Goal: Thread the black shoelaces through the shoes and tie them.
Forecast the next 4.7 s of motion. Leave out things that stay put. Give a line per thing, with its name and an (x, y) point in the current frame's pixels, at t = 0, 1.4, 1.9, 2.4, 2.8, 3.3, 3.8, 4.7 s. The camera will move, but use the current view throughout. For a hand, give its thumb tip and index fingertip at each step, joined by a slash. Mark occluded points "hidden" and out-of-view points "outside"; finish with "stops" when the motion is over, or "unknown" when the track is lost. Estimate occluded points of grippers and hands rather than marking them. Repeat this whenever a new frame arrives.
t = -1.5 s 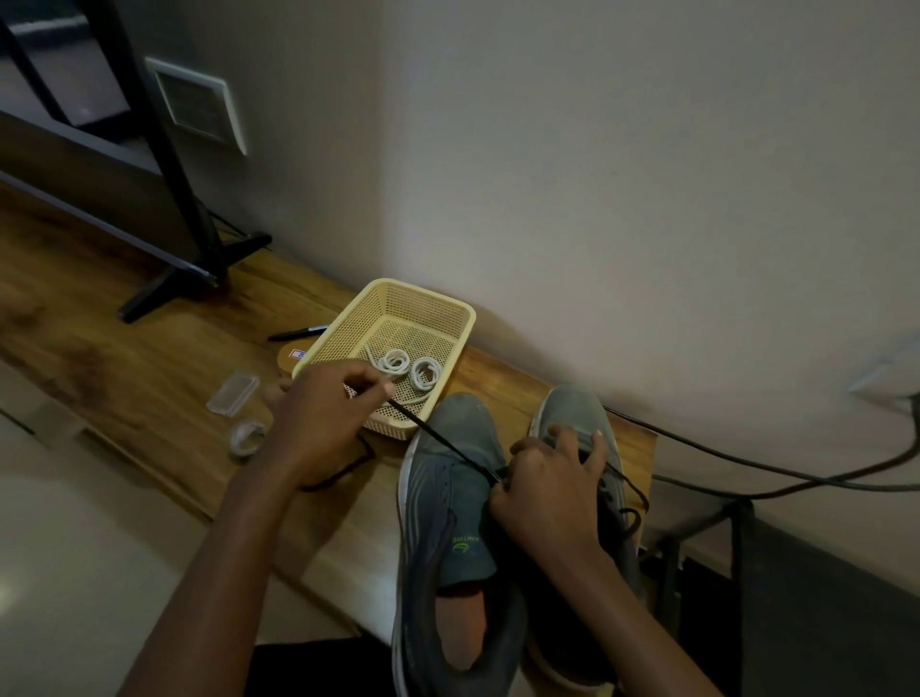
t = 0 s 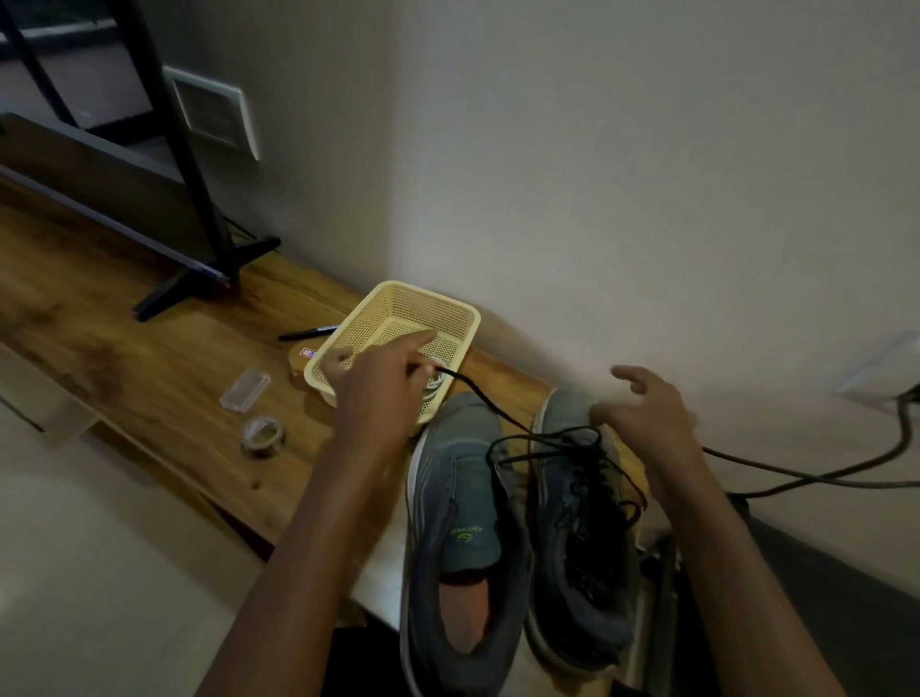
black shoelace: (510, 424) (454, 467) (452, 468) (453, 468) (451, 468) (452, 461) (478, 462) (480, 457)
left hand: (426, 356)/(432, 322) (440, 477)/(441, 459) (439, 478)/(442, 469) (436, 482)/(433, 486) (431, 484)/(429, 483) (437, 453)/(433, 465) (449, 454)/(443, 459) (455, 450)/(455, 442)
right hand: (590, 407)/(601, 370) (469, 455)/(476, 444) (471, 455)/(469, 450) (470, 456)/(461, 454) (471, 451)/(461, 451) (461, 446)/(465, 442) (482, 481)/(503, 474) (490, 475)/(500, 473)

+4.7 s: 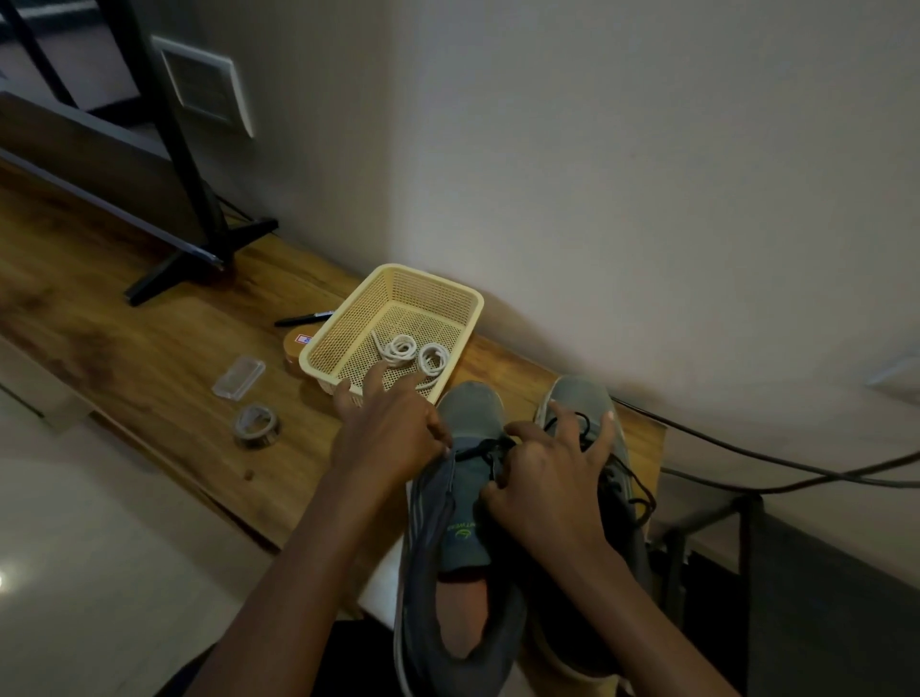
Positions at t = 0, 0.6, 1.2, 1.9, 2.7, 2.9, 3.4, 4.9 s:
black shoelace: (482, 450) (477, 447) (477, 449) (470, 454) (439, 444) (451, 428) (461, 440) (478, 455)
left hand: (455, 442)/(455, 434) (414, 418)/(410, 434) (459, 437)/(456, 431) (430, 413)/(428, 419) (355, 394)/(350, 399) (408, 404)/(404, 406) (457, 430)/(444, 433) (458, 389)/(464, 379)
right hand: (491, 470)/(502, 467) (503, 466)/(507, 464) (494, 466)/(504, 469) (494, 467)/(500, 461) (494, 470)/(496, 454) (495, 468)/(496, 448) (491, 471)/(496, 455) (519, 435)/(523, 439)

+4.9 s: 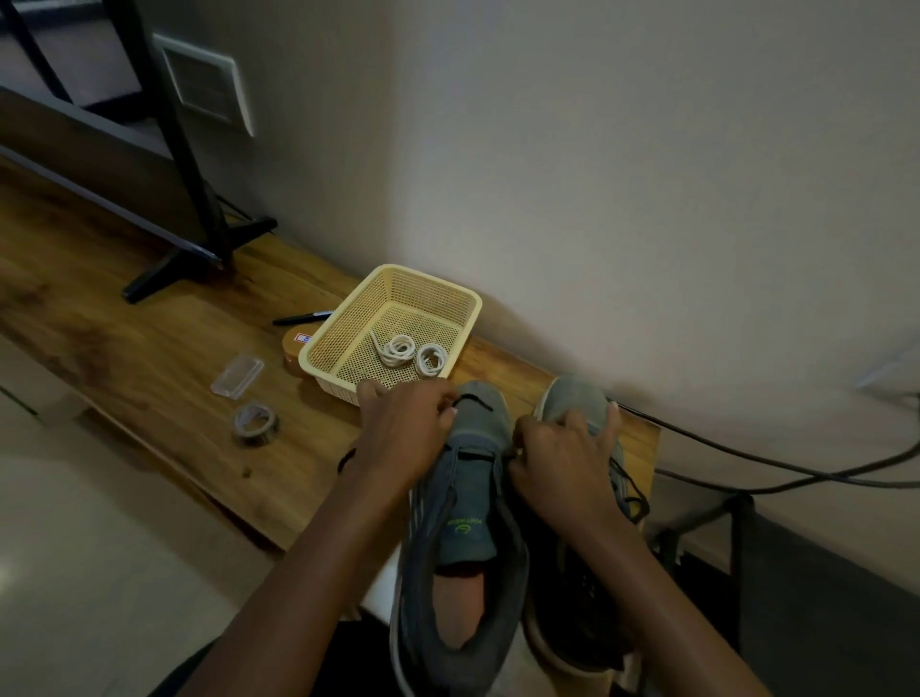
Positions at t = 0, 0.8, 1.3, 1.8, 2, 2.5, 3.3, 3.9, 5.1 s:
black shoelace: (476, 454) (537, 453) (695, 672) hidden (676, 616) (489, 438) (473, 456) (479, 455) hidden
grey sneaker with green logo: (460, 535) (460, 535) (460, 535) (460, 535) (460, 535) (460, 535) (466, 554) (467, 567) (467, 567)
left hand: (456, 388)/(462, 378) (449, 304)/(450, 309) outside outside (531, 156)/(554, 179) (462, 429)/(461, 423) (376, 388)/(388, 404) (391, 394)/(398, 403) unknown
right hand: (516, 435)/(520, 438) (626, 347)/(623, 353) unknown

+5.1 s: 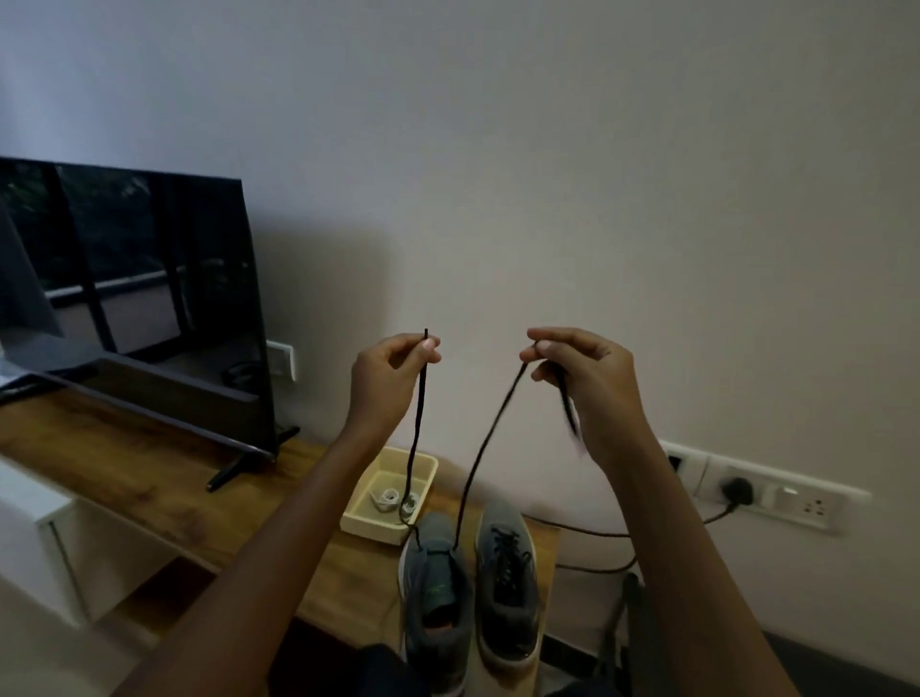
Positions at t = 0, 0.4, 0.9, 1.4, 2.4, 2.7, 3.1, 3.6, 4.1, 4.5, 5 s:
black shoelace: (463, 503) (482, 509) (476, 505) (438, 549) (435, 552) (437, 542) (462, 493) (478, 458) (498, 458) (485, 461) (442, 544)
left hand: (428, 340)/(439, 342) (440, 296)/(448, 296) (419, 335)/(424, 332) (425, 532)/(423, 541) (402, 536)/(402, 540) (412, 492)/(412, 491) (428, 321)/(431, 319) (444, 247)/(443, 237) (441, 244)/(439, 235) (435, 268)/(435, 263) (420, 528)/(419, 528)
right hand: (543, 346)/(529, 334) (558, 290)/(549, 288) (526, 340)/(530, 330) (445, 530)/(444, 534) (457, 541)/(450, 546) (457, 503)/(452, 499) (501, 335)/(496, 337) (525, 254)/(533, 250) (511, 272)/(522, 267) (504, 290)/(511, 287) (455, 529)/(455, 529)

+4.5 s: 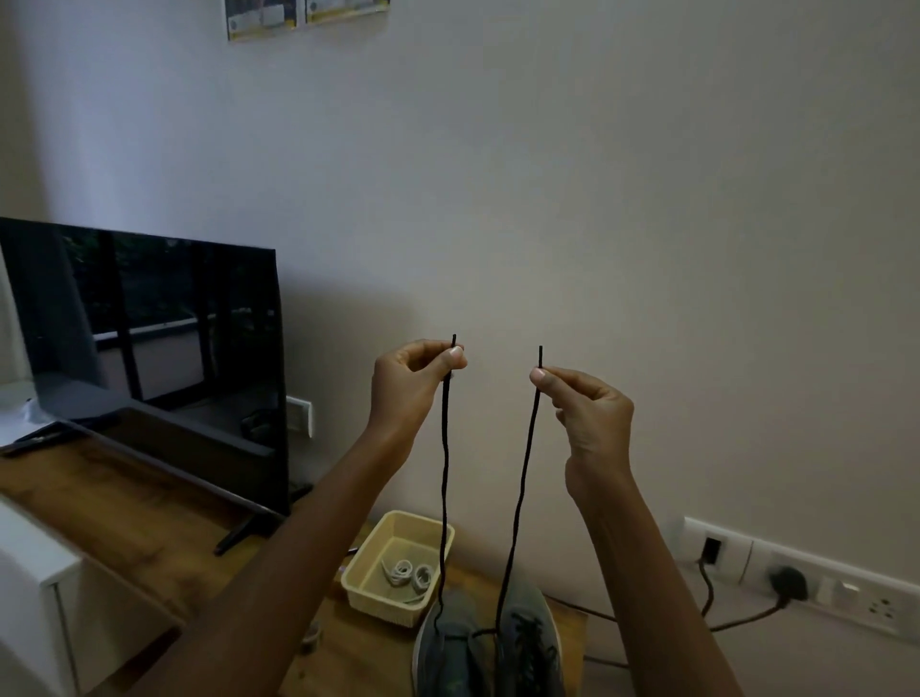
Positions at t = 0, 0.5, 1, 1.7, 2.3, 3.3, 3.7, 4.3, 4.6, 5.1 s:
black shoelace: (510, 560) (458, 634) (453, 641) (455, 630) (497, 583) (476, 615) (453, 636) (452, 652) (436, 640) (448, 646)
left hand: (460, 348)/(461, 344) (434, 613)/(433, 613) (442, 632)/(440, 631) (426, 555)/(425, 551) (451, 347)/(453, 333) (413, 522)/(422, 522) (431, 602)/(433, 603) (448, 631)/(437, 641) (416, 656)/(413, 654) (450, 655)/(440, 639)
right hand: (530, 373)/(537, 369) (473, 617)/(473, 617) (474, 631)/(471, 633) (487, 576)/(489, 574) (562, 367)/(571, 366) (509, 521)/(509, 519) (466, 598)/(464, 593) (458, 623)/(459, 619) (465, 624)/(458, 629) (462, 629)/(460, 638)

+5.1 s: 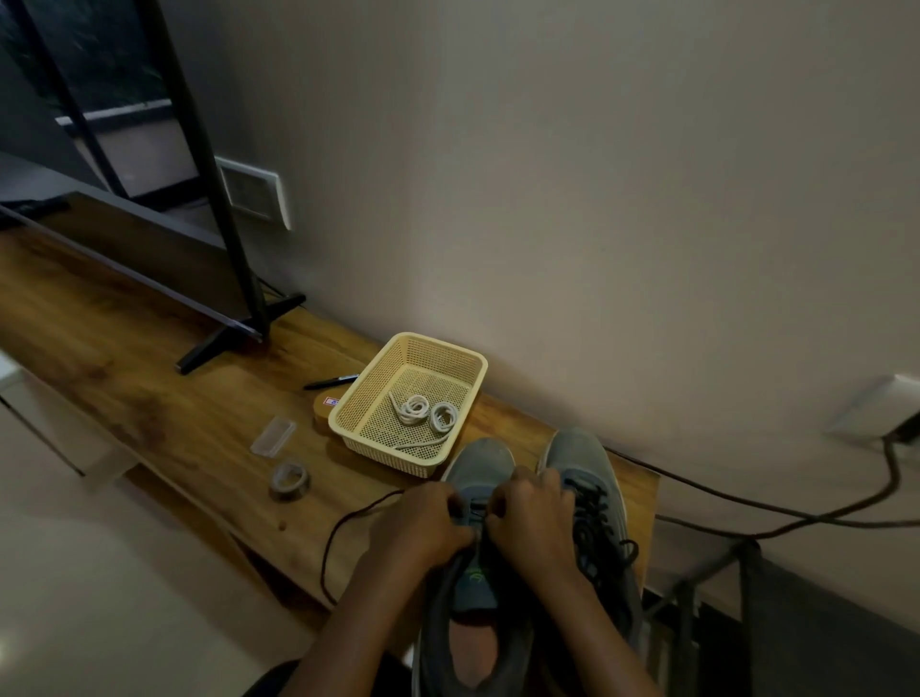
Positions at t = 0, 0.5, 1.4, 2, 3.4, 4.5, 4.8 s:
left hand: (477, 528)/(463, 501) (461, 502)/(457, 512) (446, 514)/(457, 514) (458, 507)/(460, 514) (448, 489)/(450, 510) (417, 474)/(426, 476) (431, 470)/(438, 447)
right hand: (496, 497)/(491, 506) (493, 494)/(489, 502) (480, 501)/(479, 507) (492, 506)/(520, 526) (507, 532)/(516, 519) (507, 533)/(512, 510) (504, 534)/(512, 511)

